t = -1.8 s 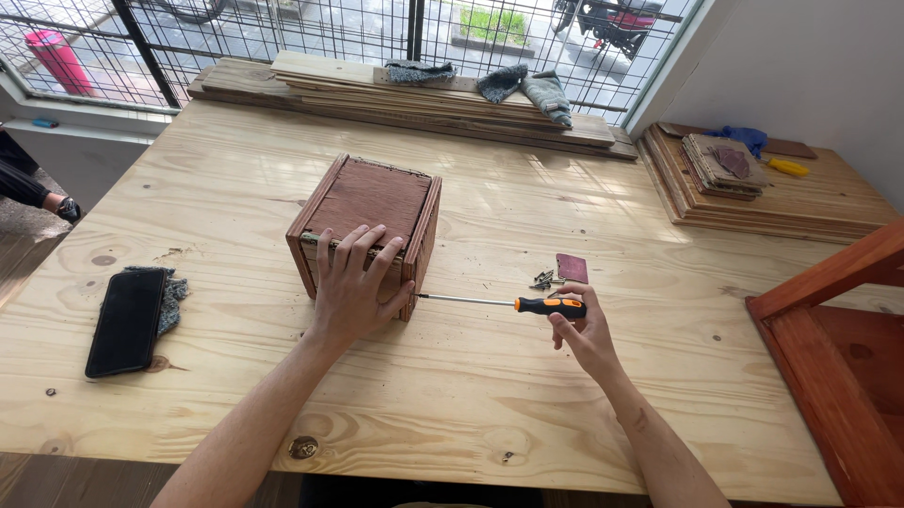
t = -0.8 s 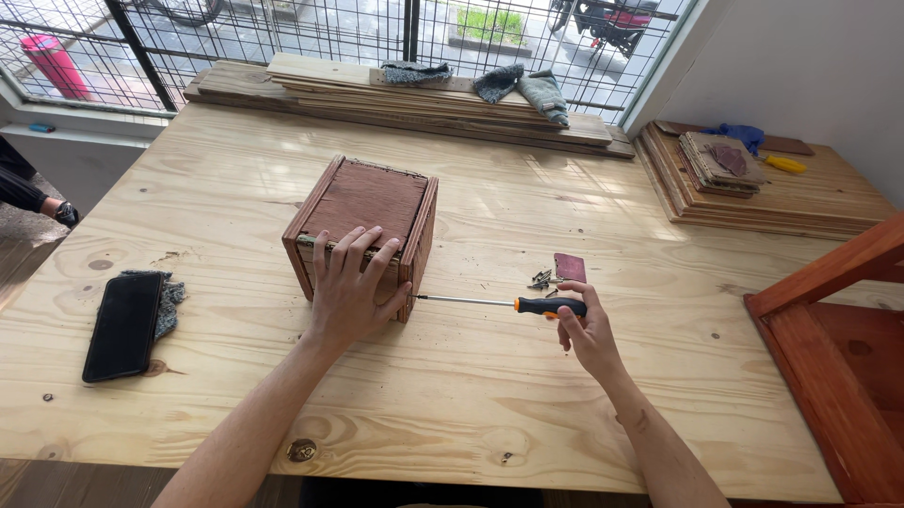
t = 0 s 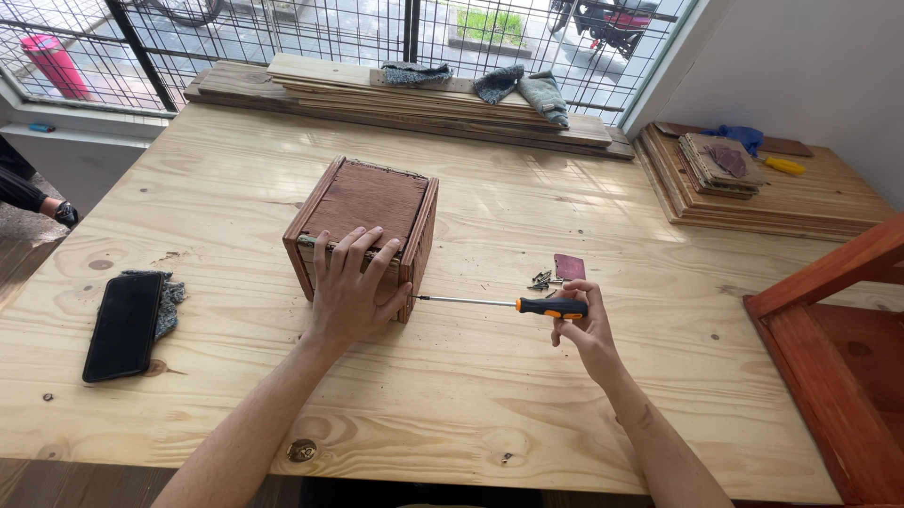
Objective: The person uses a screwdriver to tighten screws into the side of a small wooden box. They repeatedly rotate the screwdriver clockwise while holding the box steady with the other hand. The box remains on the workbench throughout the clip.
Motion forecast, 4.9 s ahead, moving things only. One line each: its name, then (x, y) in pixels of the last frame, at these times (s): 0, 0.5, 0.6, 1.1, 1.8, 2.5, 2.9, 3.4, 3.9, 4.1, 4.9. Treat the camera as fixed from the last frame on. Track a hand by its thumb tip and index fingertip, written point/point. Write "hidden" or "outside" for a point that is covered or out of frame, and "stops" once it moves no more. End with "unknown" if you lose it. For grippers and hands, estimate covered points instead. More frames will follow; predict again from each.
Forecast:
screwdriver with black and orange handle: (520, 303) (521, 307) (522, 306) (523, 312) (498, 336) (523, 302) stops
left hand: (409, 282)/(399, 238) (417, 298)/(415, 288) (416, 297)/(412, 289) (412, 301)/(415, 296) (474, 295)/(476, 298) (482, 268)/(498, 267) (422, 283)/(381, 230) (417, 285)/(384, 230) stops
right hand: (558, 314)/(562, 287) (563, 303)/(563, 288) (559, 307)/(562, 286) (552, 304)/(553, 298) (517, 350)/(514, 335) (549, 310)/(550, 291) (557, 308)/(559, 295) (553, 312)/(556, 296) (555, 307)/(550, 300) (552, 318)/(556, 301) (555, 317)/(554, 300)

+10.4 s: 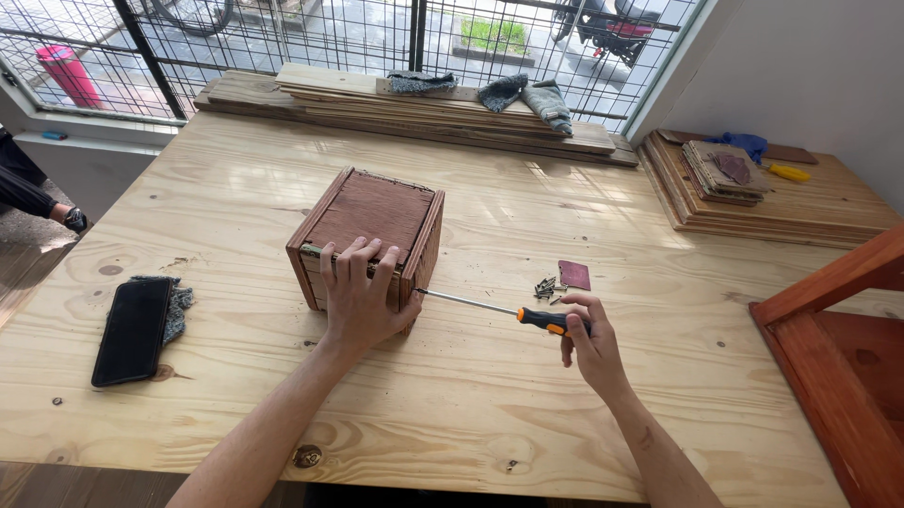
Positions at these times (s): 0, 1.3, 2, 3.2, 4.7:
left hand: (413, 292)/(396, 248) (419, 292)/(424, 285) stops
right hand: (576, 317)/(569, 301) (562, 318)/(563, 306) (550, 320)/(553, 313) (574, 314)/(572, 309) (577, 312)/(575, 309)

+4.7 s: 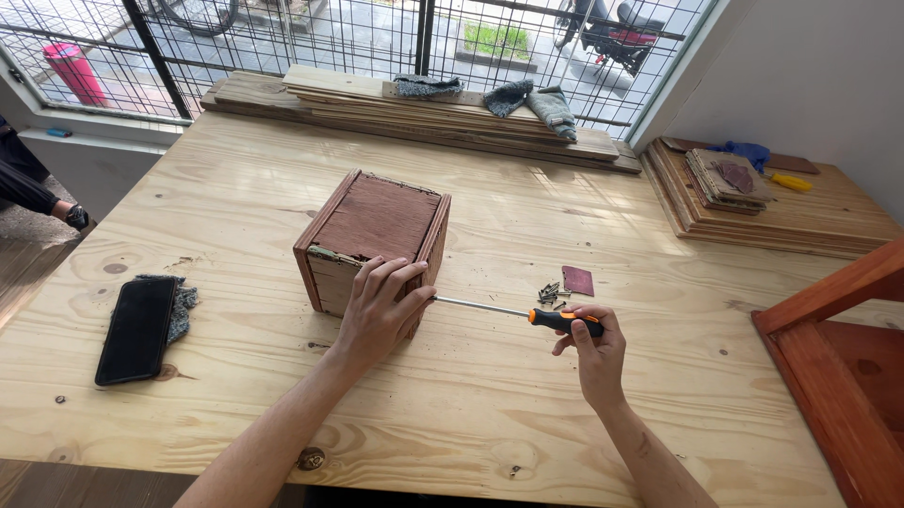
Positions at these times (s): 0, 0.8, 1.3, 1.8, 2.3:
left hand: (430, 299)/(433, 290) (426, 298)/(433, 289) (423, 296)/(419, 261) stops

